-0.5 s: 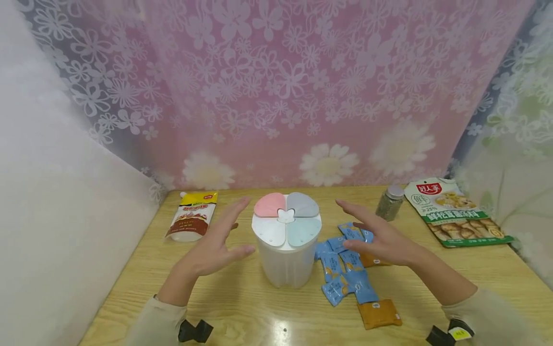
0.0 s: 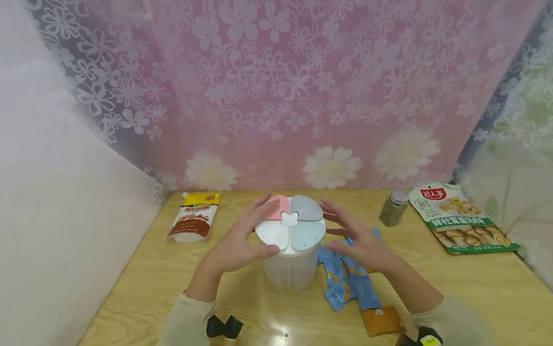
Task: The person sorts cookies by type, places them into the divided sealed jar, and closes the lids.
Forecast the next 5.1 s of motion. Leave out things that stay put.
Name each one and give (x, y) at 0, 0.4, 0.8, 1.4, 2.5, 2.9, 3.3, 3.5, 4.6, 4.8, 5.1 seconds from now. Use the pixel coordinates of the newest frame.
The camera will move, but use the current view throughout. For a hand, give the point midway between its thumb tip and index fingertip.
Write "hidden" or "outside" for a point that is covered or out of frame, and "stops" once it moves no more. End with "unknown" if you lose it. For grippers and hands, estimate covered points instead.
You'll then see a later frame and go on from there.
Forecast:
orange cookie packet: (382, 321) (382, 321) (382, 321) (382, 321) (382, 321) (382, 321) (382, 321) (375, 318) (381, 294) (376, 285) (365, 276)
left hand: (287, 224) (283, 220) (289, 228) (282, 212) stops
right hand: (329, 222) (320, 225) (316, 228) (318, 222) (370, 269) (375, 303) (373, 310) (369, 315) (383, 281) (379, 272) (371, 263)

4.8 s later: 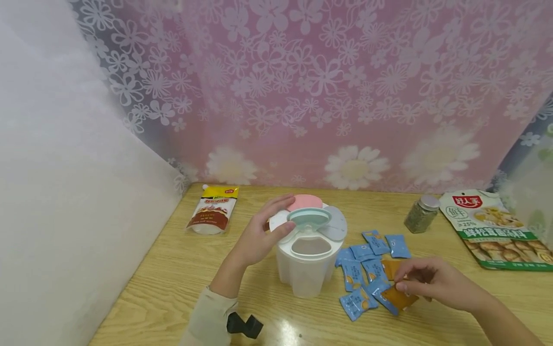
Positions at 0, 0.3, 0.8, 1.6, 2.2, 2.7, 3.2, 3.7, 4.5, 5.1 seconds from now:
orange cookie packet: (401, 295) (390, 285) (361, 249) (314, 245) hidden hidden hidden hidden hidden hidden
orange cookie packet: (394, 268) (394, 268) (394, 268) (394, 268) (394, 268) (394, 268) (394, 268) (405, 267) (409, 258) (411, 245)
right hand: (405, 282) (397, 272) (377, 235) (332, 241) (349, 239) (383, 241) (400, 258) (404, 266) (405, 258) (412, 246)

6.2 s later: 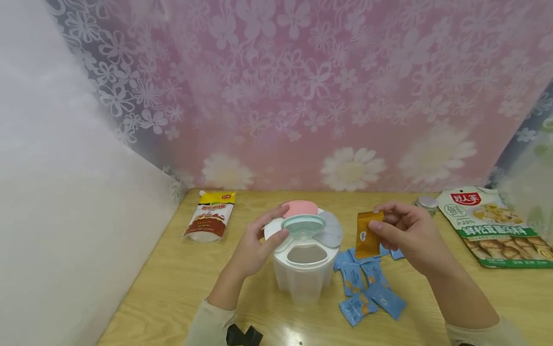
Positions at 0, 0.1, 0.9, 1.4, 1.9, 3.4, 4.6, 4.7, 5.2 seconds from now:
orange cookie packet: (369, 235) (362, 230) (305, 254) hidden hidden hidden hidden hidden hidden
left hand: (294, 219) (294, 220) (295, 220) (294, 219) (295, 219) (288, 232) (300, 234) (300, 234) (293, 216)
right hand: (378, 221) (373, 219) (325, 241) (334, 229) (331, 229) (339, 234) (327, 233) (327, 233) (330, 229)

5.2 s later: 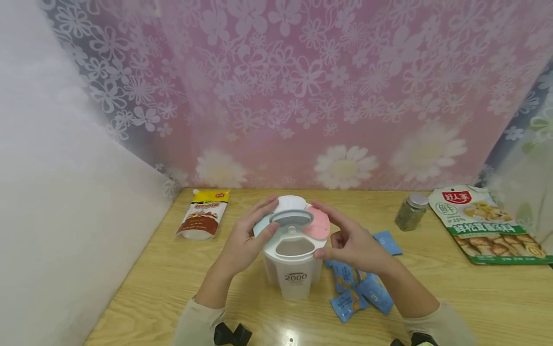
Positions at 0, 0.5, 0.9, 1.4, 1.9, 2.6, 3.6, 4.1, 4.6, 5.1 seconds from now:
blue cookie packet: (388, 242) (388, 242) (388, 242) (388, 242) (388, 242) (389, 245) (388, 227) (381, 231) (342, 232) (292, 237)
right hand: (321, 226) (331, 227) (355, 230) (381, 233) (390, 237) (388, 243) (388, 230) (385, 230) (351, 238) (304, 240)

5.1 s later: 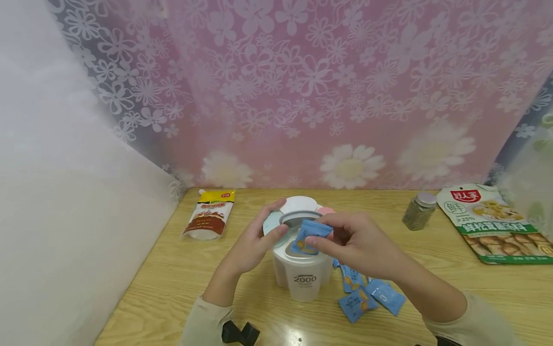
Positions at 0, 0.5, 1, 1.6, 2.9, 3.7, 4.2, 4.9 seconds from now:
blue cookie packet: (374, 242) (374, 242) (374, 242) (374, 242) (376, 243) (382, 226) (384, 227) (370, 237)
right hand: (315, 240) (324, 238) (354, 233) (366, 239) (376, 242) (385, 222) (389, 218) (380, 242)

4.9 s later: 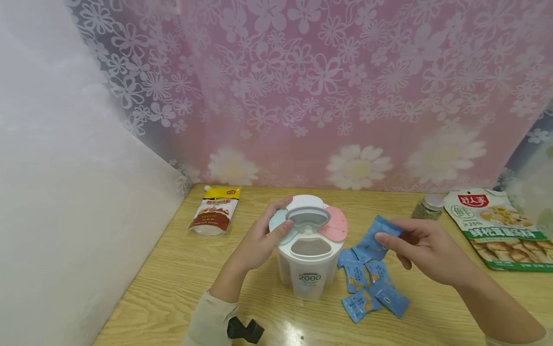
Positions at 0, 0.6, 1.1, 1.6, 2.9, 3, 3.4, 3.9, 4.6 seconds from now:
blue cookie packet: (378, 238) (338, 232) (315, 241) hidden hidden hidden hidden hidden hidden
right hand: (388, 243) (342, 235) (316, 245) (322, 244) (377, 236) (379, 235) (382, 233) (378, 240) (376, 247)

